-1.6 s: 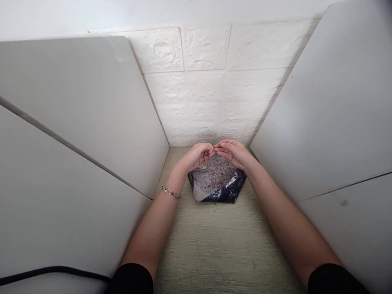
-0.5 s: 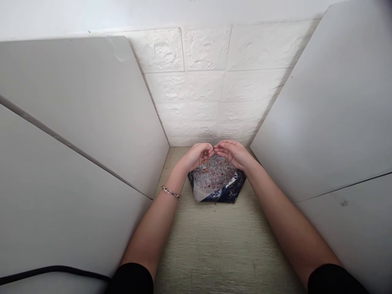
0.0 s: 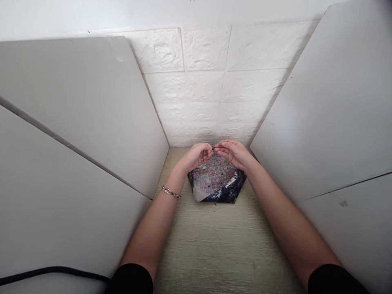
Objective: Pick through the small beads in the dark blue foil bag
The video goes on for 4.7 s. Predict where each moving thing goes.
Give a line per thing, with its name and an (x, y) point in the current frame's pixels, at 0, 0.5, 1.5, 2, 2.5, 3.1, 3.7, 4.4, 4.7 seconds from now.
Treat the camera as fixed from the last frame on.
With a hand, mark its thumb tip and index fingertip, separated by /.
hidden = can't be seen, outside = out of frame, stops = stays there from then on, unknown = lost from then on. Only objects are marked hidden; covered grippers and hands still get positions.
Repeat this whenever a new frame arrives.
left hand: (211, 150)/(208, 153) (211, 150)/(208, 154) (212, 152)/(209, 155) (215, 149)/(216, 153) (212, 145)/(215, 142) (218, 149)/(218, 147) (219, 148)/(218, 150) (212, 143)/(212, 145) (211, 142)/(212, 145)
right hand: (220, 144)/(219, 145) (220, 145)/(219, 145) (219, 145)/(219, 147) (220, 138)/(221, 141) (222, 134)/(225, 138) (220, 142)/(218, 145) (220, 139)/(218, 137) (218, 150)/(217, 145) (219, 154)/(216, 150)

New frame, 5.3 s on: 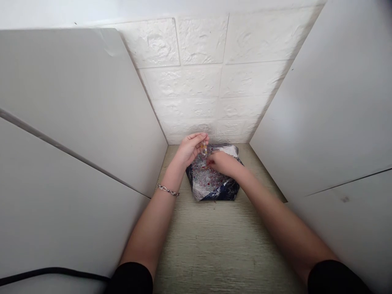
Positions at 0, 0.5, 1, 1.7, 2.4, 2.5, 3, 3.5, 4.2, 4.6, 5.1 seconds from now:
string of colorful beads: (204, 149) (203, 151) (203, 151) (203, 152) (202, 151) (203, 153) (205, 159) (205, 160) (206, 157) (204, 153) (204, 153)
left hand: (207, 135)/(207, 136) (207, 138)/(208, 139) (208, 137)/(208, 139) (210, 140)/(209, 142) (210, 140)/(209, 142) (212, 143)/(211, 146) (216, 154)/(215, 157) (217, 155)/(216, 158) (217, 147)/(217, 151) (213, 141)/(212, 144) (214, 141)/(214, 143)
right hand: (211, 165)/(207, 167) (218, 163)/(214, 166) (207, 166)/(205, 168) (209, 164)/(208, 167) (227, 135)/(226, 137) (225, 136)/(224, 138) (217, 141)/(219, 144) (221, 138)/(221, 138) (217, 140)/(219, 143) (216, 138)/(218, 140) (215, 140)/(214, 141)

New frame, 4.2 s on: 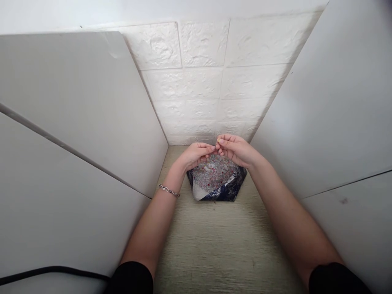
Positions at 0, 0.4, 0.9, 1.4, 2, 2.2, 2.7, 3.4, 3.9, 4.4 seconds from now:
left hand: (217, 148)/(217, 152) (213, 142)/(213, 145) (215, 142)/(214, 144) (214, 142)/(213, 144) (213, 141)/(214, 144) (213, 141)/(213, 144) (214, 141)/(214, 144) (219, 144)/(216, 150) stops

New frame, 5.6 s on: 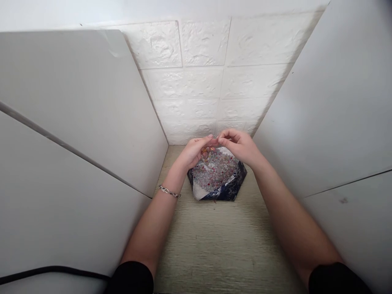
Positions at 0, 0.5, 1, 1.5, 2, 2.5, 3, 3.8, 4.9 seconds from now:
string of colorful beads: (207, 152) (209, 152) (206, 152) (206, 151) (205, 151) (204, 151) (200, 148) (203, 150) (202, 155)
left hand: (215, 135)/(219, 143) (217, 142)/(218, 146) (213, 138)/(213, 142) (212, 137)/(212, 141) (211, 136)/(211, 139) (210, 136)/(210, 139) (203, 133)/(203, 134) (207, 136)/(207, 138) (209, 140)/(210, 142)
right hand: (219, 141)/(219, 142) (222, 146)/(220, 150) (228, 165)/(224, 165) (226, 165)/(219, 166) (237, 158)/(232, 160) (230, 163)/(227, 163) (217, 158)/(215, 160) (213, 163)/(211, 164) (214, 159)/(210, 158)

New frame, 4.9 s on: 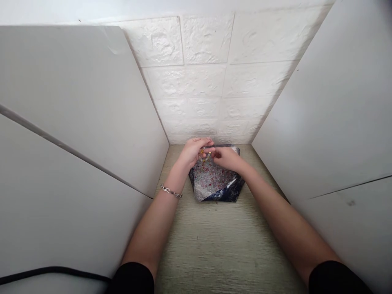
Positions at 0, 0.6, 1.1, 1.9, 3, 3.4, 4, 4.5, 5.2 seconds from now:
right hand: (216, 159)/(212, 158) (214, 163)/(210, 165) (221, 140)/(214, 143) (226, 146)/(224, 151) (214, 171)/(208, 175) (192, 183)/(200, 183) (201, 194)/(198, 195) (208, 195)/(215, 190) (230, 172)/(228, 161)

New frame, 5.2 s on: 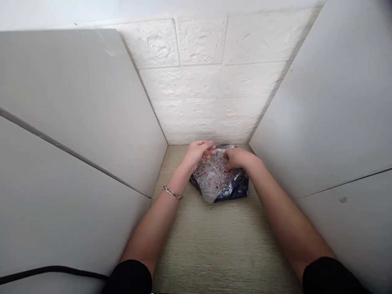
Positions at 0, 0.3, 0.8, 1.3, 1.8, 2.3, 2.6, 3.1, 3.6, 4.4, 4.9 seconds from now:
left hand: (215, 142)/(214, 145) (213, 142)/(212, 144) (210, 140)/(210, 143) (211, 140)/(211, 143) (212, 140)/(211, 143) (209, 140)/(209, 142) (210, 140)/(210, 142) (211, 140)/(211, 145) (208, 138)/(208, 141) stops
right hand: (227, 171)/(225, 161) (223, 162)/(216, 162) (223, 159)/(217, 160) (222, 162)/(221, 165) (224, 164)/(222, 165) (216, 153)/(218, 156) (229, 144)/(228, 146) (232, 142)/(229, 148) (222, 161)/(222, 164) (209, 158)/(206, 158) (209, 154)/(206, 154)

